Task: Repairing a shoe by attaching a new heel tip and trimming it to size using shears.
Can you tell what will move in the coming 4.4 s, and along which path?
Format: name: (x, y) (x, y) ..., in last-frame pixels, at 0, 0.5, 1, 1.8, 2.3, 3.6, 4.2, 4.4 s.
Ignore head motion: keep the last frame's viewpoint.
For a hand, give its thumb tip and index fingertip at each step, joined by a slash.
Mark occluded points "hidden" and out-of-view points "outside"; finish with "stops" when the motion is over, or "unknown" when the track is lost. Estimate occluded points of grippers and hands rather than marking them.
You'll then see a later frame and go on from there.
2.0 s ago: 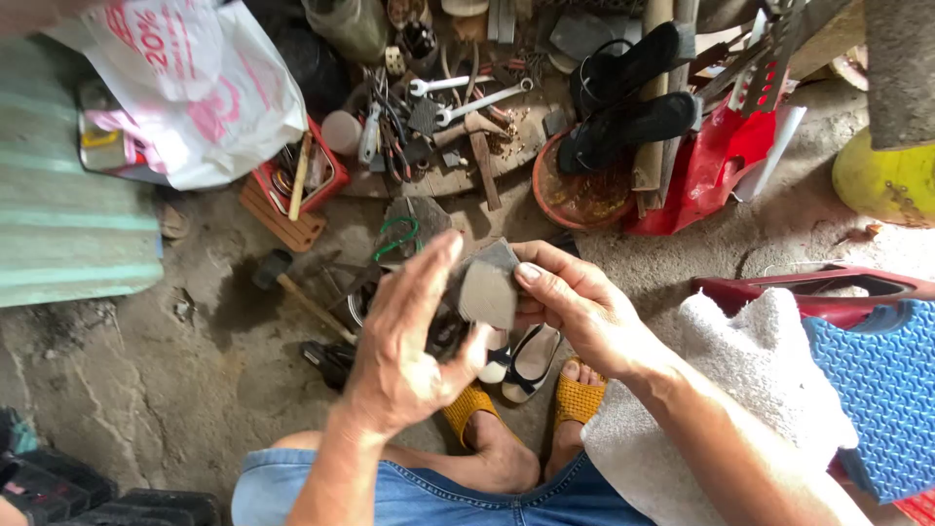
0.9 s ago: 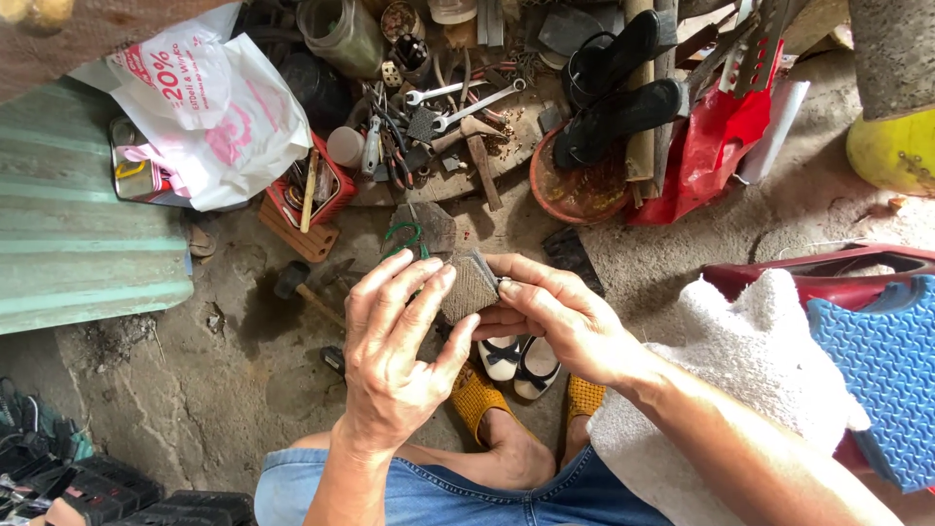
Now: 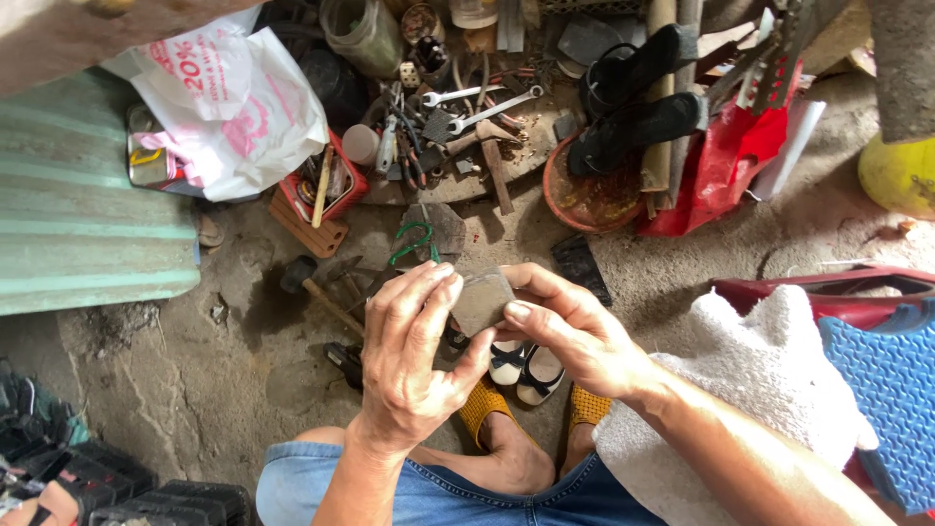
square grey rubber heel tip: (481, 301) (484, 303) (470, 307) (467, 324) (469, 333) (478, 326) (472, 341) (469, 352)
left hand: (487, 329)/(453, 283) (493, 334)/(453, 283) (470, 340)/(442, 285) (467, 357)/(436, 301) (475, 357)/(448, 319) (475, 371)/(441, 300) (457, 376)/(445, 327) (453, 385)/(439, 346)
right hand: (514, 311)/(483, 288) (517, 300)/(484, 288) (510, 340)/(474, 279) (515, 346)/(474, 298) (508, 338)/(467, 319) (497, 334)/(481, 325) (492, 361)/(469, 325) (486, 373)/(464, 344)

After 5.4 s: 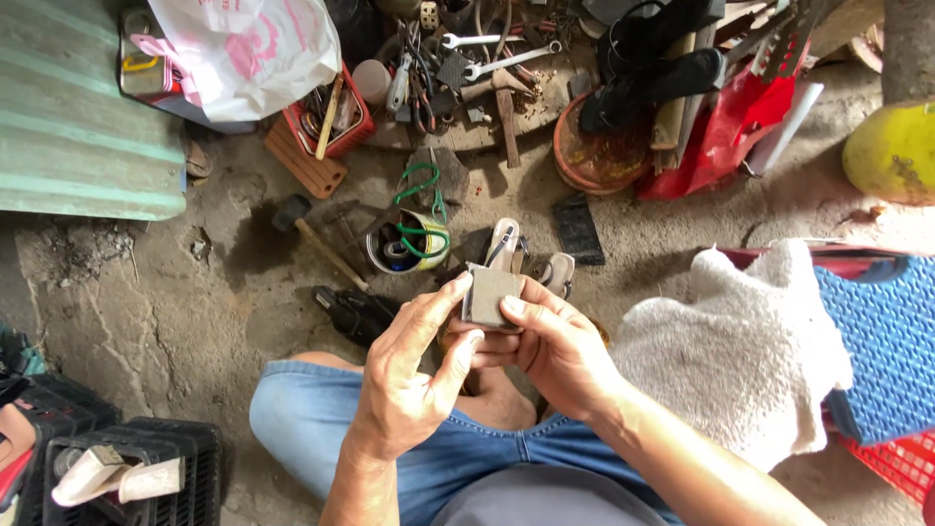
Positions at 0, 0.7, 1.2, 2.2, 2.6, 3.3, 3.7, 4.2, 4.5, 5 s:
square grey rubber heel tip: (494, 298) (488, 380) (491, 392) (521, 455) (531, 444) (529, 428) (530, 425) (534, 384) (515, 388) (496, 385)
left hand: (470, 334)/(463, 283) (482, 407)/(481, 353) (492, 420)/(476, 361) (519, 483)/(511, 442) (527, 472)/(505, 420) (519, 466)/(504, 412) (517, 462)/(505, 406) (509, 434)/(491, 358) (500, 407)/(483, 353) (479, 395)/(466, 339)
right hand: (508, 307)/(480, 286) (508, 392)/(484, 372) (532, 399)/(489, 393) (561, 476)/(513, 438) (542, 459)/(524, 425) (544, 443)/(530, 429) (542, 437)/(525, 420) (546, 394)/(515, 362) (530, 416)/(518, 374) (543, 412)/(507, 400)

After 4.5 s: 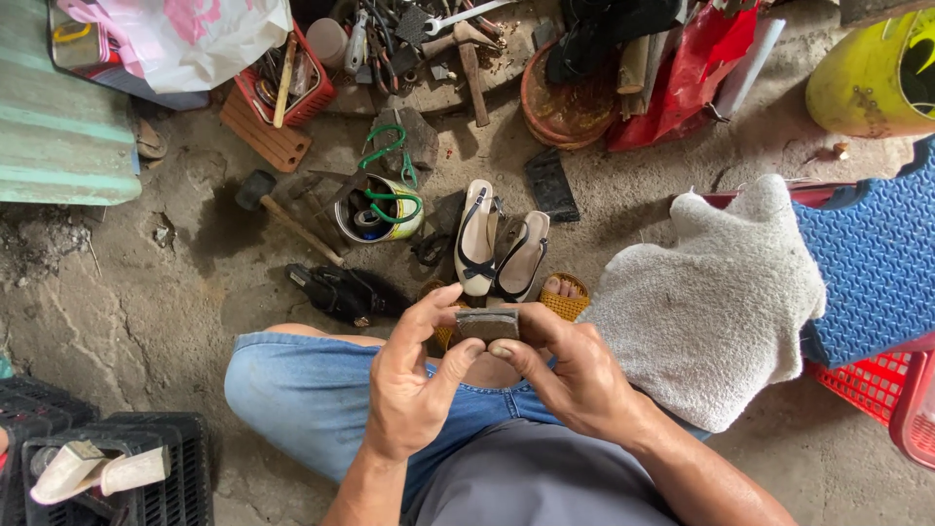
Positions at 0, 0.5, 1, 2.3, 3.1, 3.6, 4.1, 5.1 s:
square grey rubber heel tip: (486, 324) (467, 323) (493, 326) (556, 107) (540, 119) (516, 278) (521, 317) (545, 316)
thin white-handled brush: hidden hidden hidden hidden (458, 177) (424, 329) (484, 399) (498, 405)
left hand: (473, 345)/(452, 292) (451, 334)/(435, 282) (479, 347)/(447, 298) (511, 232)/(504, 234) (470, 185)/(471, 184) (424, 336)/(436, 313) (494, 409)/(501, 379) (503, 422)/(512, 391)
right hand: (502, 349)/(490, 311) (514, 341)/(479, 337) (508, 351)/(496, 313) (558, 115)/(554, 108) (539, 130)/(532, 103) (522, 293)/(517, 262) (537, 338)/(526, 305) (550, 336)/(548, 305)

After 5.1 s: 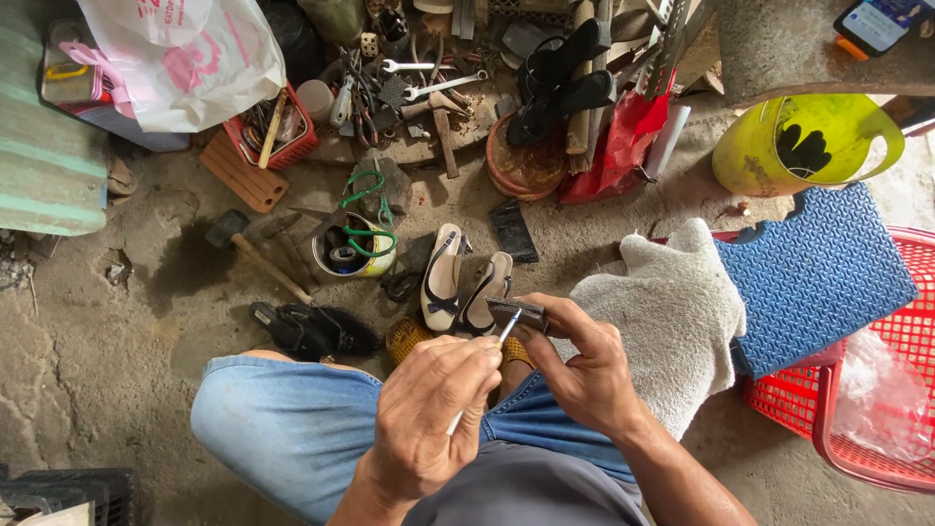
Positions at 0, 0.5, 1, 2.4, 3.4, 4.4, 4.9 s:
square grey rubber heel tip: (517, 316) (536, 310) (538, 313) (557, 303) (536, 317) (522, 314) (521, 311)
thin white-handled brush: (485, 368) (479, 364) (484, 367) (514, 337) (494, 372) (527, 378) (530, 372)
left hand: (490, 382)/(497, 356) (484, 380)/(489, 355) (492, 388)/(496, 359) (518, 376)/(523, 345) (504, 386)/(508, 355) (541, 391)/(541, 366) (541, 385)/(541, 360)
right hand: (522, 333)/(520, 306) (535, 329)/(537, 301) (540, 332)/(546, 300) (559, 312)/(562, 291) (536, 334)/(540, 308) (528, 332)/(529, 307) (520, 324)/(524, 297)

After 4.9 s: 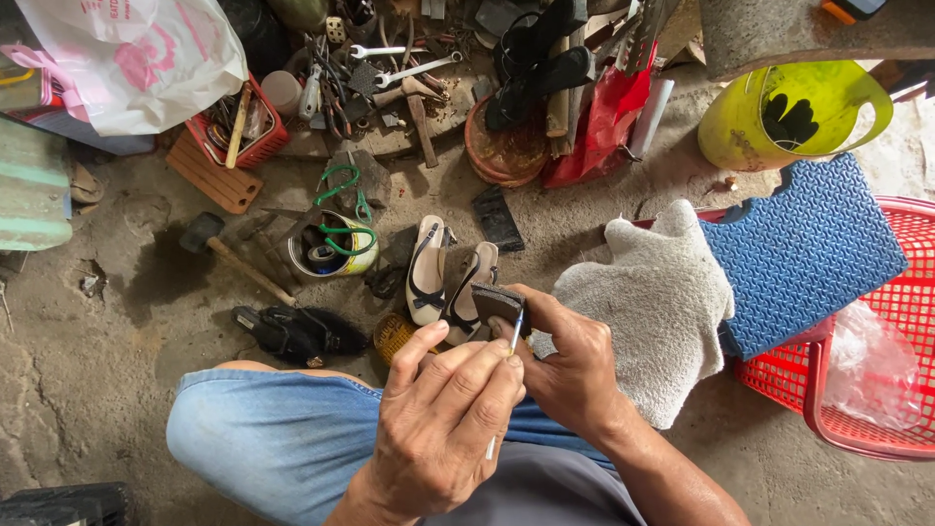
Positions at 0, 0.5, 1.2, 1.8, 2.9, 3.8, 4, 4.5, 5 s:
square grey rubber heel tip: (500, 308) (481, 272) (480, 136) (492, 119) (469, 125) (475, 131) (477, 131) (469, 239) (490, 327)
large shears with black wrapped handles: (390, 270) (390, 270) (390, 270) (390, 270) (390, 270) (415, 280) (406, 279) (395, 355) (464, 369)
cream slingback shoe with black bow: (427, 270) (427, 270) (427, 270) (427, 270) (457, 239) (456, 229) stops
left hand: (518, 393)/(517, 365) (440, 308)/(448, 265) (441, 199)/(421, 203) (474, 209)/(466, 209) (440, 240)/(440, 238) (410, 299)/(395, 286) (409, 303)/(398, 299) (411, 385)/(407, 367) (471, 433)/(450, 356)
right hand: (500, 322)/(503, 293) (487, 283)/(484, 259) (530, 95)/(477, 127) (545, 93)/(492, 117) (481, 116)/(476, 118) (471, 125)/(475, 124) (465, 133)/(469, 128) (457, 235)/(460, 234) (486, 330)/(485, 322)

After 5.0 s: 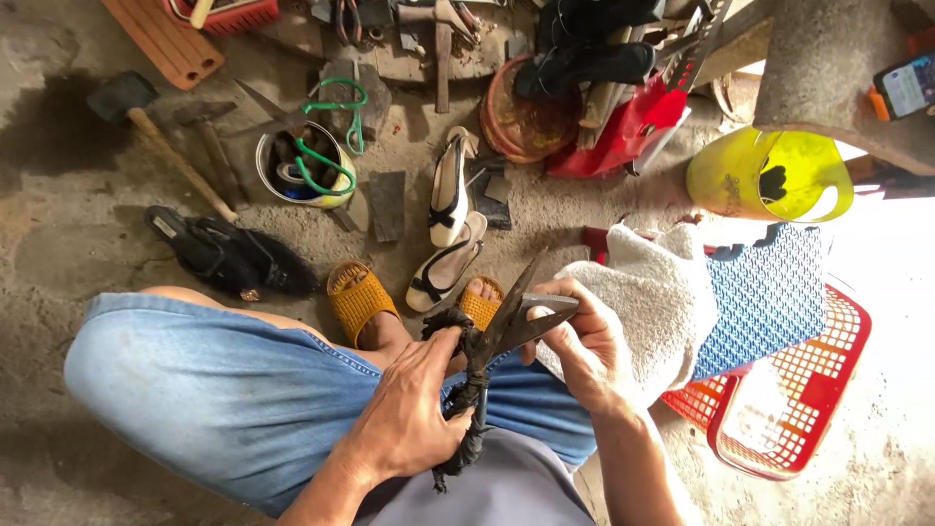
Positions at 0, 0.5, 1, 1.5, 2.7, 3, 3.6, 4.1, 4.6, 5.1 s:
square grey rubber heel tip: (541, 314) (545, 332) (552, 334) (548, 343) (547, 341) (548, 342) (549, 304) (534, 305) (529, 319) (534, 323)
large shears with black wrapped handles: (484, 348) (495, 356) (495, 356) (491, 364) (486, 367) (489, 368) (458, 349) (456, 347) (475, 347) (478, 352)
left hand: (468, 412)/(461, 329) (476, 420)/(473, 338) (477, 414)/(470, 340) (473, 426)/(468, 334) (468, 406)/(468, 351) (472, 402)/(477, 358) (460, 385)/(462, 351) (455, 394)/(450, 336) (463, 401)/(456, 360) (457, 412)/(457, 343)
right hand: (542, 318)/(529, 307) (540, 344)/(532, 325) (545, 344)/(532, 331) (539, 355)/(527, 339) (528, 349)/(521, 346) (529, 347)/(524, 339) (550, 311)/(539, 291) (539, 302)/(551, 295) (519, 330)/(525, 318) (525, 341)/(523, 328)

